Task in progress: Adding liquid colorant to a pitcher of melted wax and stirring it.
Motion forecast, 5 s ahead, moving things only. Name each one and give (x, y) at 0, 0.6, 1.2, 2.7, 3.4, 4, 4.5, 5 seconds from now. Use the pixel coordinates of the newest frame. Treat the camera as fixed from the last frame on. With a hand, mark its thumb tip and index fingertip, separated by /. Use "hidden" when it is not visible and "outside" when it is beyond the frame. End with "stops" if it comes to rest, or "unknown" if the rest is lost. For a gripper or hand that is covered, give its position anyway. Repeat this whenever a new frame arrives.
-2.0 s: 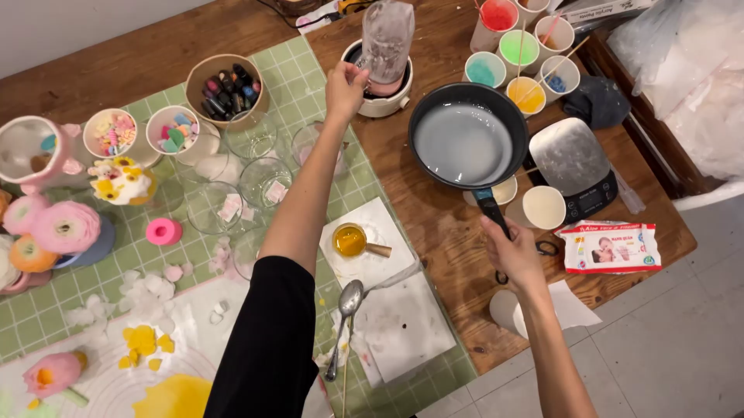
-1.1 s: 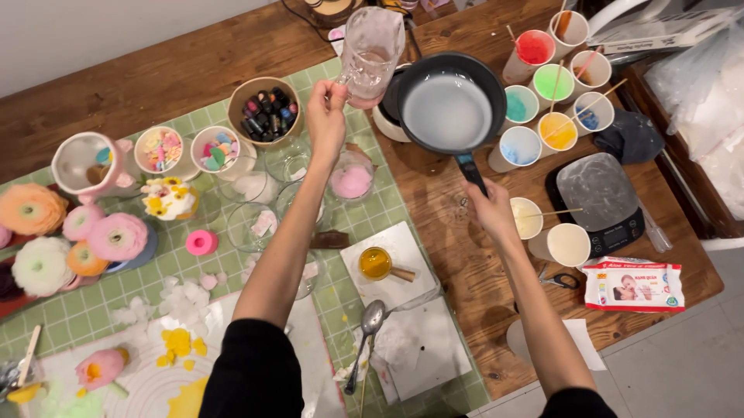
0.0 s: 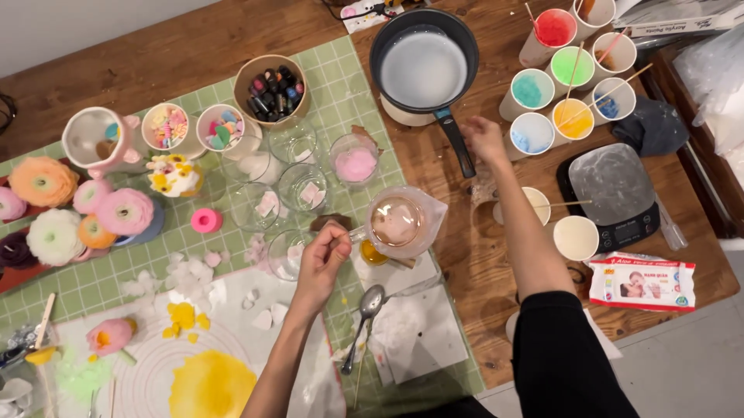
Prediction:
clear plastic pitcher: (402, 222) (405, 203) (400, 218) (432, 301) (423, 354) stops
left hand: (351, 243)/(345, 250) (357, 231)/(352, 237) (353, 242)/(349, 249) (402, 322)/(400, 325) (384, 354)/(386, 342) (319, 363)/(321, 353) outside outside
right hand: (461, 126)/(465, 120) (449, 131)/(450, 126) (453, 145)/(458, 136) (466, 340)/(464, 351) (443, 371)/(417, 363) (380, 369)/(376, 357) (328, 378)/(327, 368) (248, 412)/(251, 402)

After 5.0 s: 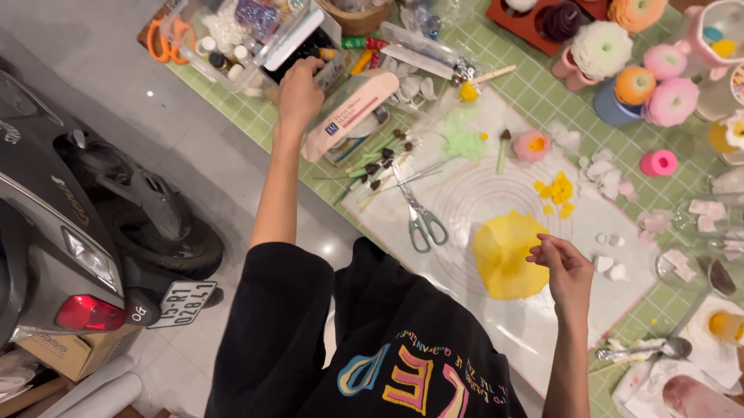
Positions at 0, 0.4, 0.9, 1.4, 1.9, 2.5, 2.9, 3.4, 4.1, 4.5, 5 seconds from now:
left hand: (312, 78)/(321, 63) (317, 63)/(318, 19) (308, 57)/(313, 55) (318, 64)/(314, 13) (278, 45)/(294, 24) (278, 27)/(281, 24) (287, 43)/(287, 42) (284, 51)/(290, 42) (299, 19)/(283, 22) (300, 15)/(279, 27) (295, 53)/(298, 43)
right hand: (547, 243)/(540, 237) (495, 204)/(489, 200) (511, 200)/(504, 198) (453, 149)/(449, 147) (458, 157)/(452, 155) (458, 156)/(452, 155) (455, 155)/(449, 153) (460, 157)/(454, 156) (438, 135)/(432, 135) (446, 141)/(439, 139) (451, 146)/(444, 145)

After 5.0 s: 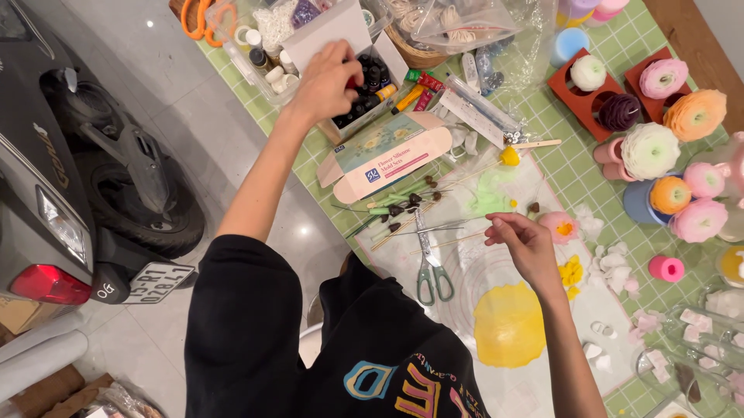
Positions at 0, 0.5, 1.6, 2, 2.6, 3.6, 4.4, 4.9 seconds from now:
left hand: (346, 91)/(352, 83) (350, 106)/(352, 91) (357, 97)/(351, 94) (354, 76)/(345, 71) (358, 93)/(374, 78) (346, 92)/(353, 93) (365, 69)/(355, 61) (360, 74)/(367, 68)
right hand: (498, 223)/(489, 218) (499, 227)/(490, 221) (508, 231)/(499, 227) (510, 232)/(501, 228) (512, 230)/(503, 227) (523, 234)/(513, 230) stops

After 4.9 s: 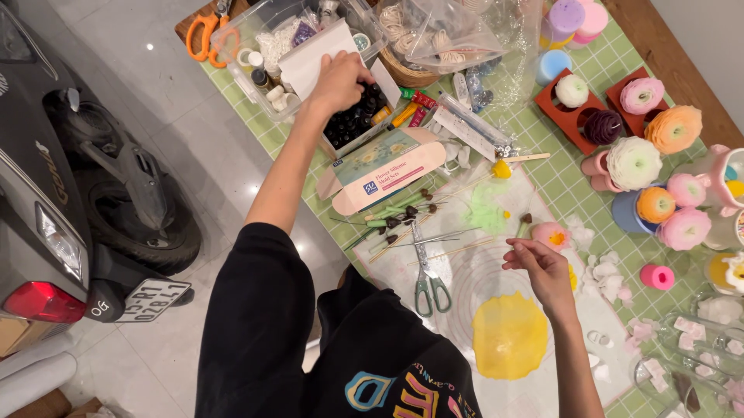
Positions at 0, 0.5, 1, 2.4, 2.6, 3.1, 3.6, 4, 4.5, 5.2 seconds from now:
white box of colorant bottles: (351, 104) (351, 104) (351, 104) (351, 104) (351, 104) (351, 104) (351, 104) (351, 104) (356, 97) (583, 226)
left hand: (362, 90)/(369, 85) (341, 97)/(355, 83) (350, 82)/(362, 73) (348, 74)/(359, 67) (348, 75)/(358, 68) (364, 95)/(370, 84) (359, 60)/(350, 55) (362, 72)/(361, 62) (353, 141)/(350, 131) (514, 247)/(522, 232)
right hand: (519, 248)/(509, 243) (521, 248)/(511, 243) (514, 242)/(504, 236) (520, 247)/(510, 242) (521, 248)/(510, 244) (517, 249)/(507, 245) (520, 249)/(509, 246) (516, 251)/(506, 247) (514, 263)/(502, 258) (587, 304)/(579, 265)

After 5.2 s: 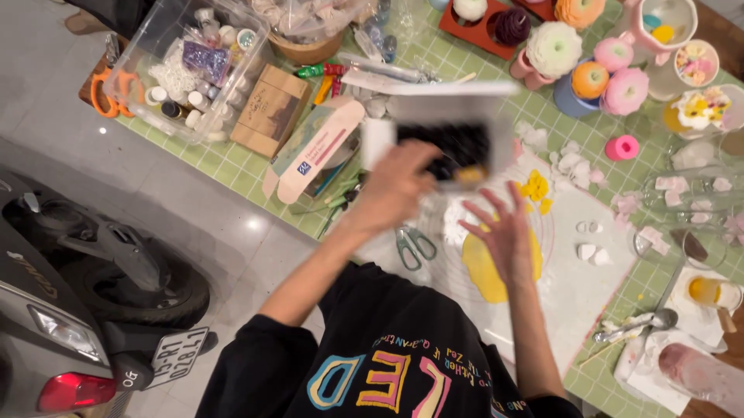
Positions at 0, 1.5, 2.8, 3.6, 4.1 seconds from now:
white box of colorant bottles: (444, 142) (544, 293) (535, 323) (537, 316) (537, 316)
left hand: (429, 186)/(430, 170) (509, 310)/(520, 306) (511, 314)/(518, 314) (522, 307)/(524, 302) (515, 303)/(516, 303)
right hand: (519, 215)/(510, 180) (572, 323)/(572, 322) (523, 352)/(530, 340) (519, 345)/(533, 342) (517, 342)/(532, 343)

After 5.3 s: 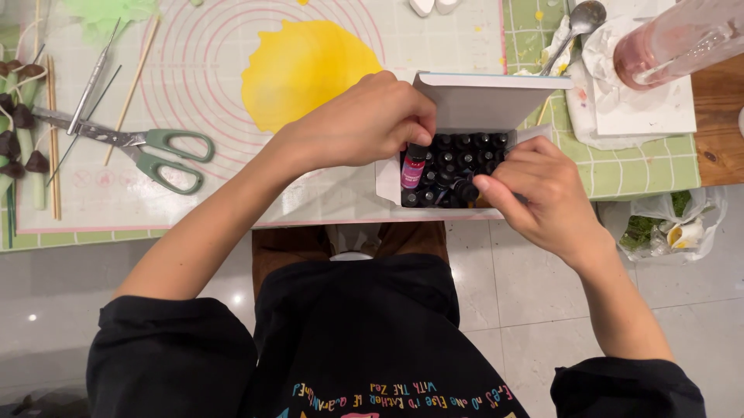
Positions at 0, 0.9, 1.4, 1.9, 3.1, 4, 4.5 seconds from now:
pink-label colorant bottle: hidden hidden hidden hidden hidden (433, 166) outside
purple-label colorant bottle: (462, 190) hidden hidden (450, 181) hidden (425, 195) (425, 195)
left hand: (419, 139)/(420, 139) (400, 207)/(406, 195) (419, 198)/(413, 191) (397, 188)/(414, 193) (427, 184)/(428, 186) (424, 148)/(435, 139) outside
right hand: (477, 182)/(499, 195) (440, 210)/(436, 198) (452, 209)/(437, 190) (474, 181)/(472, 155) (479, 193)/(472, 171) (456, 197)/(448, 176) (459, 194)/(454, 175)

